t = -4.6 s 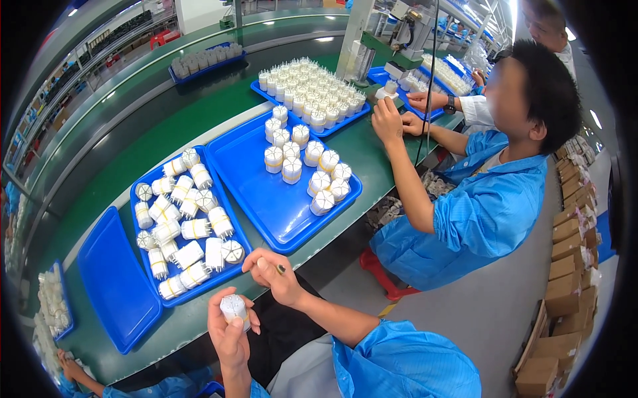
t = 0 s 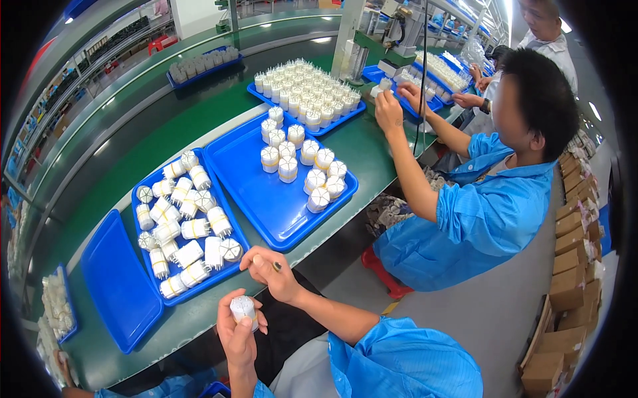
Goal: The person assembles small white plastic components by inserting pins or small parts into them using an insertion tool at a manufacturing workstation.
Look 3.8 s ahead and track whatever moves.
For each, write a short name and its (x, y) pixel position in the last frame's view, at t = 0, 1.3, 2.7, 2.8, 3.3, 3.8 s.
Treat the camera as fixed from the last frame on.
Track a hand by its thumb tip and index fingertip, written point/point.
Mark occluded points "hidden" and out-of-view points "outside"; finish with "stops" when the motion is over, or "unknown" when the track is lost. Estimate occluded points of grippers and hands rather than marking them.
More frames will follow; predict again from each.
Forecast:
yellow-handled insertion tool: hidden hidden (288, 292) (276, 295) (253, 294) (259, 295)
white banded plastic component bundle: (244, 311) (244, 313) (222, 288) (216, 282) stops
left hand: (246, 317)/(241, 290) (247, 318)/(241, 292) (224, 284)/(213, 262) (217, 278)/(208, 258) stops

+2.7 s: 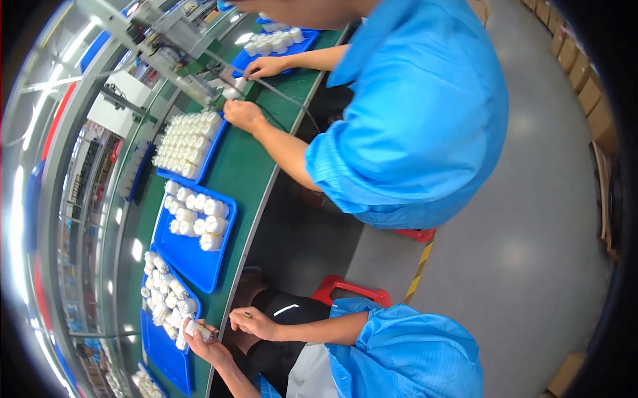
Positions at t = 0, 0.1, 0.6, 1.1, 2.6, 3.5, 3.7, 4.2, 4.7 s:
yellow-handled insertion tool: (246, 315) (246, 319) (246, 319) (252, 318) (230, 322) (206, 316) (205, 316) hidden hidden
white banded plastic component bundle: (198, 331) (196, 329) (196, 325) (200, 325) (202, 337) (204, 343) (204, 344) (223, 344) (229, 343)
left hand: (194, 330)/(187, 317) (191, 327)/(185, 315) (192, 322)/(186, 310) (196, 323)/(188, 312) (198, 340)/(196, 324) (201, 345)/(199, 326) (201, 347)/(199, 330) (228, 345)/(218, 330) (235, 343)/(224, 331)
right hand: (231, 314)/(236, 328) (233, 319)/(241, 335) (237, 322)/(245, 334) (241, 321)/(250, 333) (214, 326)/(224, 333) (197, 301)/(209, 319) (196, 299)/(208, 320) (188, 312)/(206, 334) (194, 315)/(214, 334)

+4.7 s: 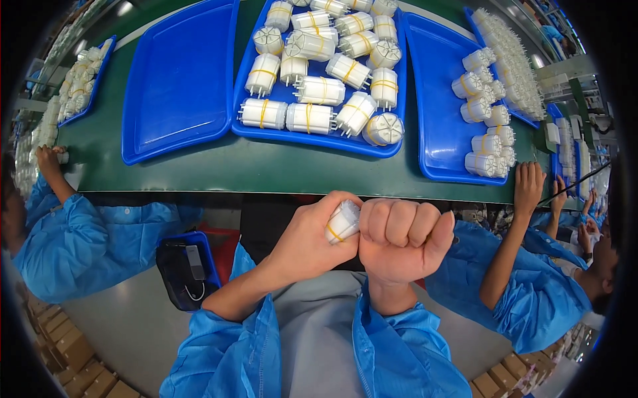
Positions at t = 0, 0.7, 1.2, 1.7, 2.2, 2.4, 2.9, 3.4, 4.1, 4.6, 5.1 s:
yellow-handled insertion tool: hidden hidden (432, 237) (429, 234) (426, 231) (423, 216) (402, 212) (382, 208) (436, 208) stops
white banded plastic component bundle: (343, 221) (337, 221) (338, 222) (331, 218) (334, 220) (332, 220) (329, 224) (327, 217) (324, 221) (325, 211) (322, 207)
left hand: (357, 237)/(360, 205) (356, 235)/(349, 196) (349, 235)/(349, 203) (348, 233)/(344, 201) (345, 234)/(342, 203) (344, 228)/(337, 198) (343, 234)/(335, 202) (349, 231)/(346, 195) (328, 221)/(333, 186) (305, 199)/(338, 173) (304, 192)/(338, 169)
right hand: (452, 215)/(414, 245) (457, 221)/(416, 250) (435, 212)/(401, 242) (455, 206)/(421, 238) (424, 202)/(393, 236) (418, 188)/(394, 225) (437, 210)/(402, 241) (473, 203)/(437, 228) (440, 182)/(414, 207) (436, 178)/(412, 202) (434, 178)/(410, 203)

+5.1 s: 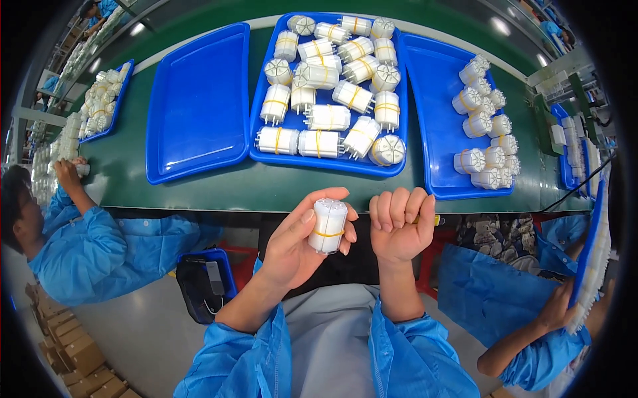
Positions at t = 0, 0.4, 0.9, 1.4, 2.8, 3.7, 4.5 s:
yellow-handled insertion tool: (435, 219) (432, 221) (451, 227) (450, 163) (420, 193) (421, 206) (446, 259)
white banded plastic component bundle: (327, 225) (296, 114) (288, 117) (290, 113) (284, 118) stops
white banded plastic component bundle: (469, 161) (469, 161) (469, 161) (469, 157) (316, 202) (340, 219) (355, 234)
left hand: (310, 211)/(342, 189) (305, 128)/(303, 91) (279, 130)/(293, 109) (283, 127)/(294, 106) (340, 210)/(330, 182) (336, 232)/(364, 186) (373, 255)/(378, 221)
right hand: (435, 194)/(412, 219) (429, 195)/(407, 221) (446, 200)/(426, 223) (453, 173)/(465, 145) (411, 172)/(396, 200) (436, 189)/(411, 212) (480, 246)/(428, 267)

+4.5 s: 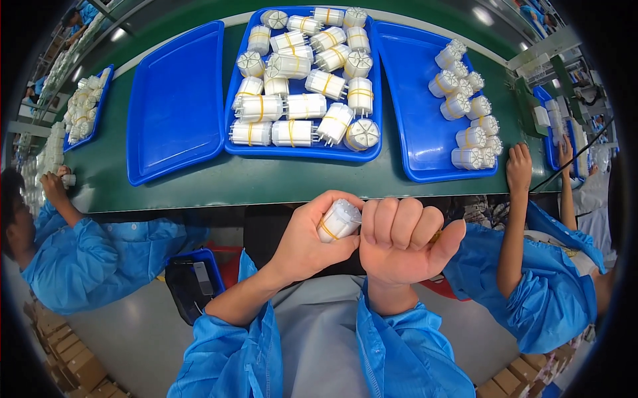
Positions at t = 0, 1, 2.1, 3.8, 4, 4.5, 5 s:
yellow-handled insertion tool: (435, 237) hidden hidden (414, 234) (411, 209) (414, 222) (347, 227)
white banded plastic component bundle: (339, 221) (334, 222) (330, 222) (327, 227) (328, 224) (331, 223) (324, 225)
left hand: (358, 241)/(361, 206) (350, 240)/(349, 211) (349, 241)/(346, 210) (338, 238)/(332, 209) (336, 232)/(332, 205) (340, 233)/(333, 207) (344, 239)/(333, 210)
right hand: (468, 221)/(417, 247) (451, 192)/(414, 225) (451, 189)/(417, 221) (420, 212)/(382, 238) (409, 185)/(382, 222) (419, 202)/(384, 229) (438, 199)/(403, 231)

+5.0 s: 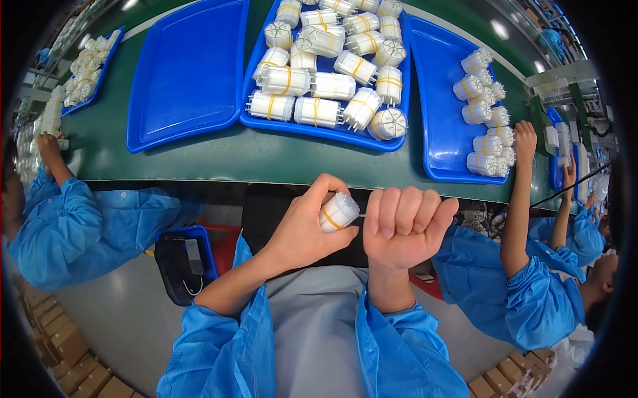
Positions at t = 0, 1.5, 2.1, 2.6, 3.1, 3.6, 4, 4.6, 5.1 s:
yellow-handled insertion tool: (363, 216) (434, 226) (455, 215) (444, 210) (464, 223) (479, 234) (480, 232) (471, 175) (436, 204)
white banded plastic component bundle: (338, 212) (338, 216) (331, 213) (329, 214) (336, 41) (358, 0) outside outside outside
white banded plastic component bundle: (482, 164) (482, 164) (482, 164) (482, 164) (482, 164) (482, 164) (482, 164) (473, 162) (415, 173)
left hand: (356, 228)/(347, 197) (348, 227)/(343, 198) (349, 225)/(353, 195) (342, 219)/(342, 186) (348, 51)/(348, 12) outside outside outside (408, 213)/(409, 122)
right hand: (458, 199)/(421, 227) (442, 203)/(402, 229) (461, 191)/(429, 216) (448, 186)/(420, 212) (470, 200)/(446, 221) (483, 211)/(460, 229) (483, 207)/(461, 225) (463, 162)/(483, 159) (439, 184)/(424, 163)

